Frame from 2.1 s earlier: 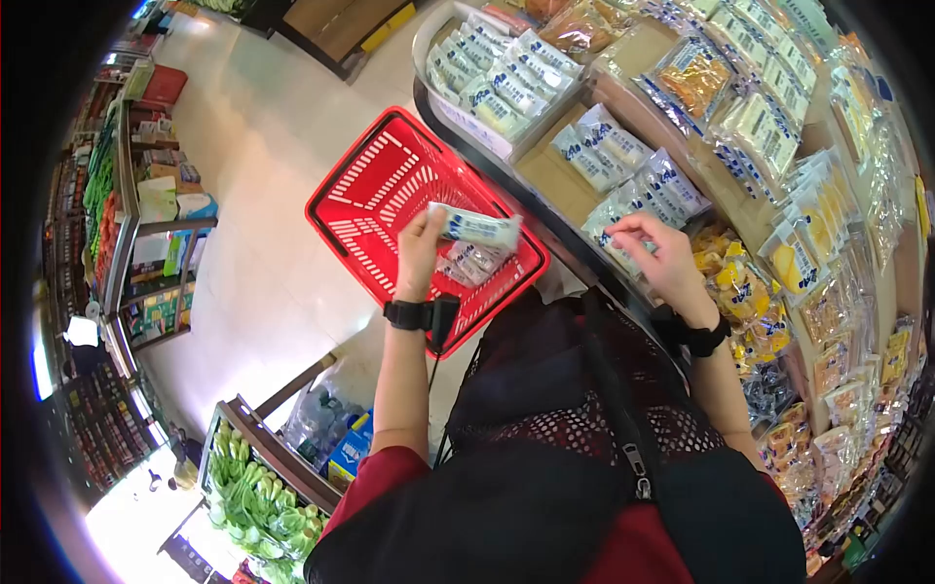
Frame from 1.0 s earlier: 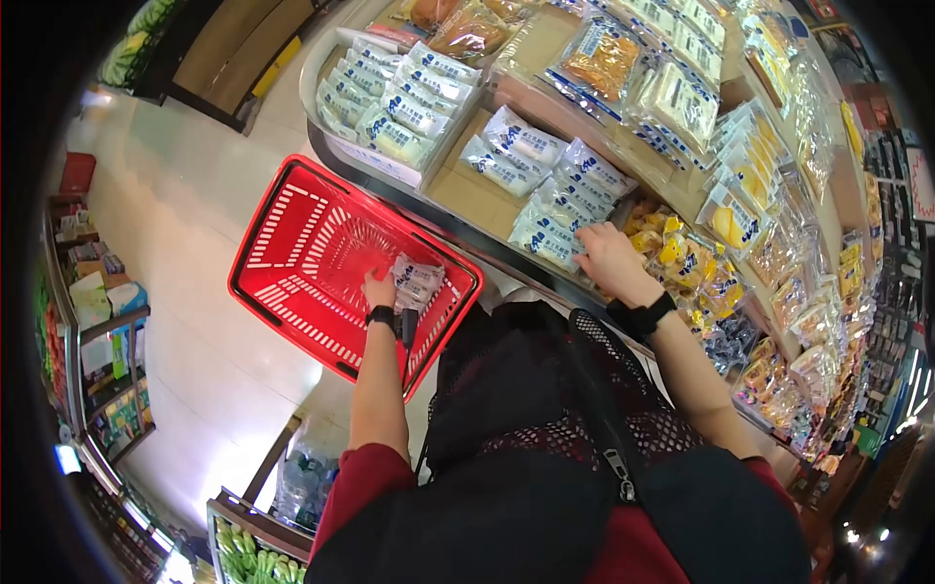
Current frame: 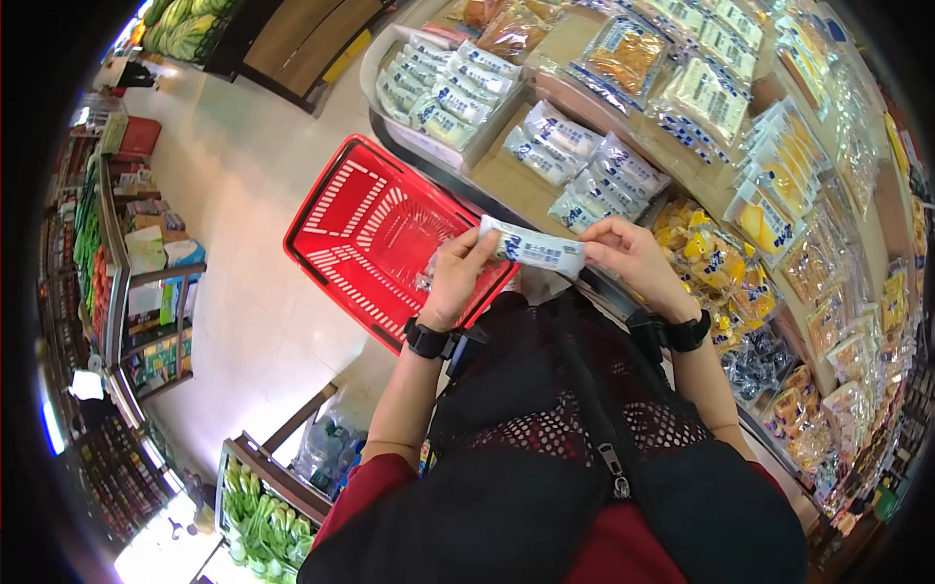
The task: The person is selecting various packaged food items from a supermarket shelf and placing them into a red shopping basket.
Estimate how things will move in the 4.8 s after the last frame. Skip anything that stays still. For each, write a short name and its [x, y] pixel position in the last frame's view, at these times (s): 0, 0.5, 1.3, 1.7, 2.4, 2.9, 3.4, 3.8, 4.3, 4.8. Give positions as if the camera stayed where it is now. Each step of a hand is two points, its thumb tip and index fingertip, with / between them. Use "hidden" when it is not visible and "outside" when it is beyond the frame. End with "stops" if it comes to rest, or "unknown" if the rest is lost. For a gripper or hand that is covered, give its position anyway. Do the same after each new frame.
white and blue bread packet: [533, 248] [436, 263] [454, 251] [454, 251] hidden hidden hidden hidden hidden hidden
white and blue bread packet: [580, 218] [580, 218] [589, 225] [542, 202] [533, 255] [412, 262] [469, 266] [461, 255] hidden hidden
white and blue bread packet: [593, 203] [593, 203] [593, 203] [593, 203] [593, 203] [593, 203] [593, 203] [588, 196] [580, 190] [562, 243]
left hand: [491, 235]/[503, 235] [413, 258]/[422, 264] [450, 267]/[427, 258] [405, 250]/[396, 239] [502, 236]/[512, 238] [390, 256]/[397, 261] [448, 262]/[441, 257] [434, 257]/[422, 244] [453, 223]/[455, 212] [527, 221]/[531, 223]
right hand: [588, 247]/[584, 242] [621, 258]/[614, 254] [612, 239]/[619, 224] [572, 204]/[573, 202] [567, 259]/[561, 243] [596, 251]/[587, 218] [622, 256]/[619, 232] [616, 221]/[617, 201] [603, 207]/[604, 206] [589, 252]/[588, 252]

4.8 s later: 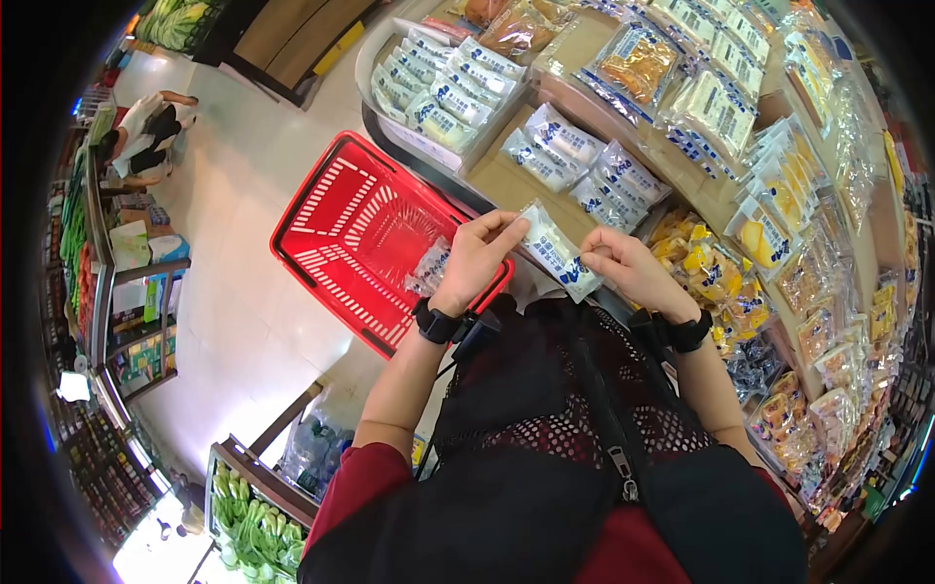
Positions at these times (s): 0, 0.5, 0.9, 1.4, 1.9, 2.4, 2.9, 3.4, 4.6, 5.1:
white and blue bread packet: [558, 251] [412, 253] [448, 261] [447, 265] [450, 266] hidden hidden hidden hidden hidden
white and blue bread packet: [600, 204] [600, 204] [600, 204] [600, 204] [594, 204] [596, 230] [549, 281] [398, 304] hidden hidden
white and blue bread packet: [614, 194] [614, 194] [614, 194] [614, 194] [614, 194] [614, 194] [614, 194] [614, 194] [587, 193] [540, 255]
left hand: [523, 227]/[527, 228] [376, 251]/[382, 250] [428, 274]/[427, 275] [420, 281]/[419, 283] [436, 282]/[435, 272] [467, 245]/[473, 233] [521, 262]/[529, 263] [382, 289]/[378, 290] [420, 229]/[419, 217] [505, 241]/[512, 233]
right hand: [585, 260]/[584, 260] [584, 256]/[578, 257] [606, 258]/[600, 259] [612, 263]/[606, 265] [611, 216]/[614, 213] [614, 241]/[624, 237] [582, 283]/[582, 281] [580, 309]/[576, 302] [601, 202]/[606, 199] [570, 255]/[563, 252]

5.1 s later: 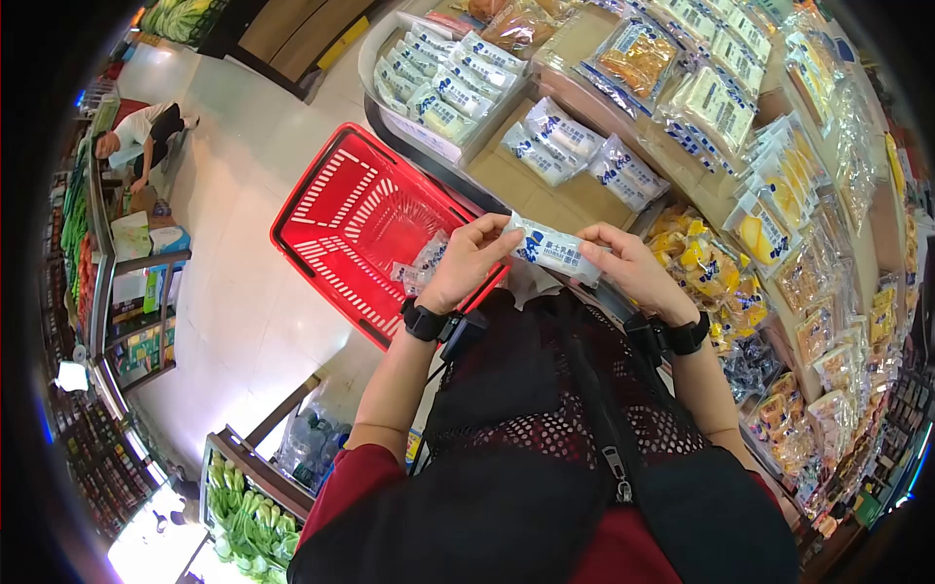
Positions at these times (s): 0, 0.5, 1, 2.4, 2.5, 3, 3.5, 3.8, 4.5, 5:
white and blue bread packet: [552, 248] [411, 251] [433, 265] hidden hidden hidden hidden hidden hidden hidden
white and blue bread packet: [619, 180] [619, 180] [619, 180] [600, 197] [596, 219] [529, 265] [403, 274] [433, 262] hidden hidden
white and blue bread packet: [631, 171] [631, 171] [631, 171] [631, 171] [631, 171] [631, 171] [631, 171] [631, 171] [607, 152] [606, 204]
left hand: [515, 234]/[522, 227] [380, 248]/[382, 243] [421, 279]/[408, 273] [504, 214]/[502, 192] [516, 217]/[513, 192] [501, 244]/[509, 249] [388, 259]/[385, 260] [422, 265]/[420, 262] [413, 267]/[395, 250] [457, 218]/[454, 201]
right hand: [581, 250]/[573, 247] [589, 268]/[577, 266] [615, 263]/[610, 256] [609, 218]/[619, 205] [604, 243]/[611, 223] [566, 301]/[550, 255] [570, 291]/[560, 263] [593, 271]/[587, 252] [613, 168]/[615, 159] [612, 214]/[619, 200]

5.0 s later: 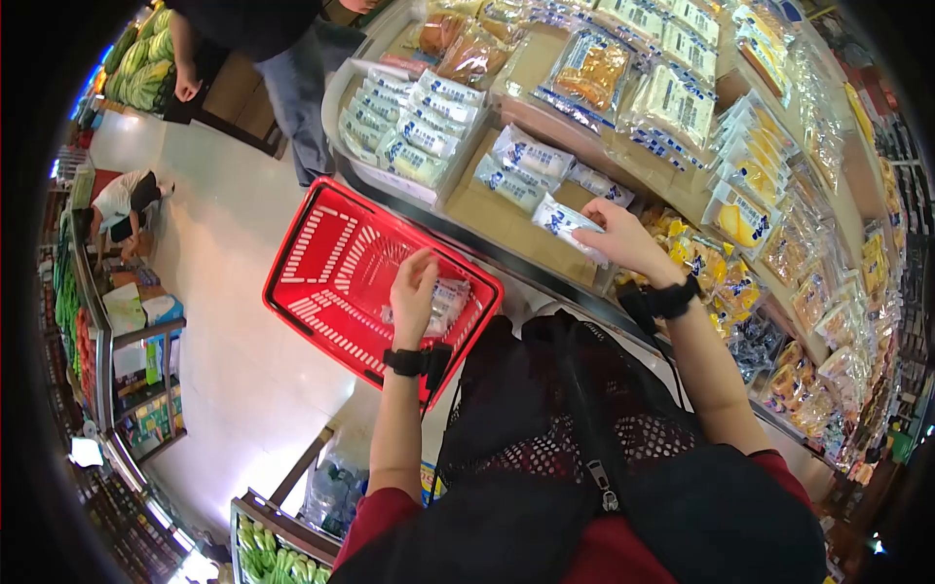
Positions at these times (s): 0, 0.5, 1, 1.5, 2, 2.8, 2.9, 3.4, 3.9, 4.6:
white and blue bread packet: [570, 229] [544, 304] [400, 287] [429, 305] hidden hidden hidden hidden hidden hidden
white and blue bread packet: [600, 184] [600, 184] [600, 184] [600, 184] [587, 171] [572, 254] [559, 277] [523, 308] [408, 294] hidden
left hand: [432, 267]/[427, 250] [501, 284]/[514, 282] [365, 281]/[370, 280] [416, 304]/[414, 305] [413, 299]/[403, 290] [463, 259]/[467, 247] [481, 257]/[494, 249] [492, 293]/[498, 287] [388, 290]/[389, 289] [419, 310]/[407, 300]
right hand: [579, 236]/[585, 219] [567, 315]/[548, 292] [578, 297]/[562, 277] [594, 287]/[585, 274] [590, 198]/[598, 168] [578, 258]/[575, 254] [569, 277]/[560, 272] [542, 304]/[525, 297] [562, 292]/[552, 281] [533, 214]/[537, 196]

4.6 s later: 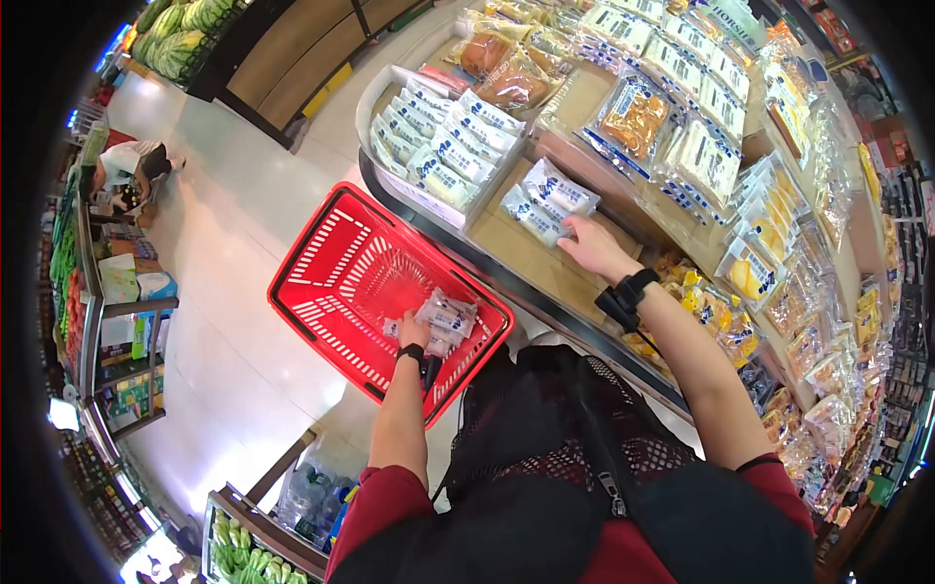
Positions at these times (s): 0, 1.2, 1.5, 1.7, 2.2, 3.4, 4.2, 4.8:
white and blue bread packet: [535, 216] [544, 318] [472, 311] [425, 315] [439, 324] hidden hidden hidden
white and blue bread packet: hidden [556, 230] [556, 230] [556, 230] [556, 230] [582, 309] [428, 326] [442, 320]
left hand: [424, 321]/[412, 310] [507, 314]/[520, 306] [440, 316]/[451, 309] [408, 316]/[411, 316] [432, 334]/[416, 323] [511, 285]/[527, 282] [413, 316]/[415, 317] [419, 320]/[403, 304]
right hand: [560, 242]/[564, 223] [589, 325]/[595, 318] [598, 333]/[593, 322] [617, 329]/[613, 320] [616, 301]/[613, 290] [635, 310]/[637, 312] [609, 327]/[603, 326] [605, 299]/[601, 290]

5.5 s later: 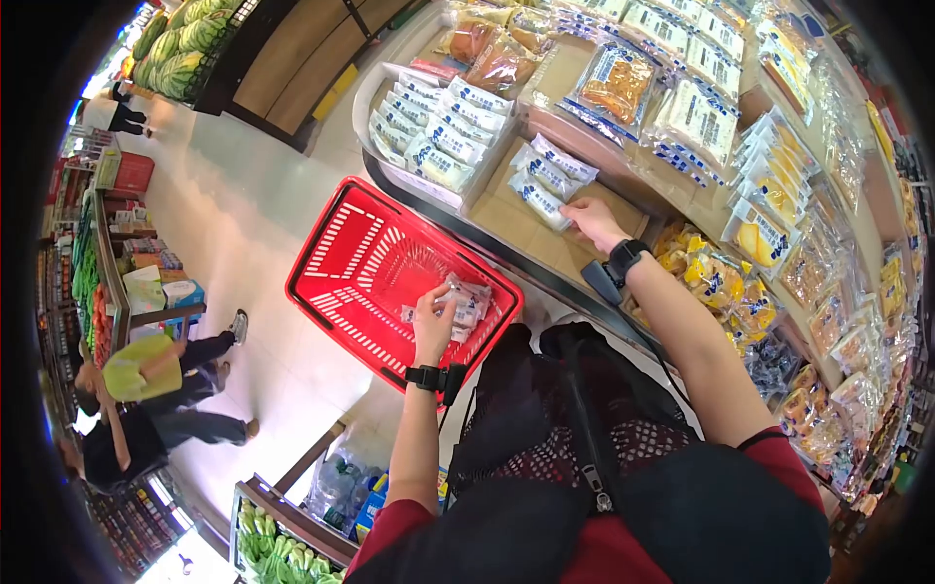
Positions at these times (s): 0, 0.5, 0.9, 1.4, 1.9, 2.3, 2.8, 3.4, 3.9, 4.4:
white and blue bread packet: [542, 201] [565, 310] [548, 311] [438, 312] [463, 303] hidden hidden hidden hidden hidden
white and blue bread packet: [546, 174] [546, 174] [546, 174] [546, 174] [546, 174] [548, 169] [550, 204] [515, 314] [434, 335] [435, 321]
left hand: [452, 300]/[444, 287] [506, 276]/[530, 270] [523, 302]/[534, 293] [423, 300]/[420, 299] [449, 301]/[437, 288] [436, 304]/[418, 289] [460, 274]/[458, 259] [501, 307]/[511, 298] [427, 324]/[424, 317] [427, 322]/[419, 313]
right hand: [558, 209]/[563, 214] [606, 292]/[609, 291] [588, 300]/[586, 296] [601, 310]/[594, 300] [599, 267]/[596, 251] [563, 181]/[569, 188] [593, 211]/[592, 215] [575, 294]/[569, 296] [591, 305]/[587, 303] [552, 214]/[555, 211]

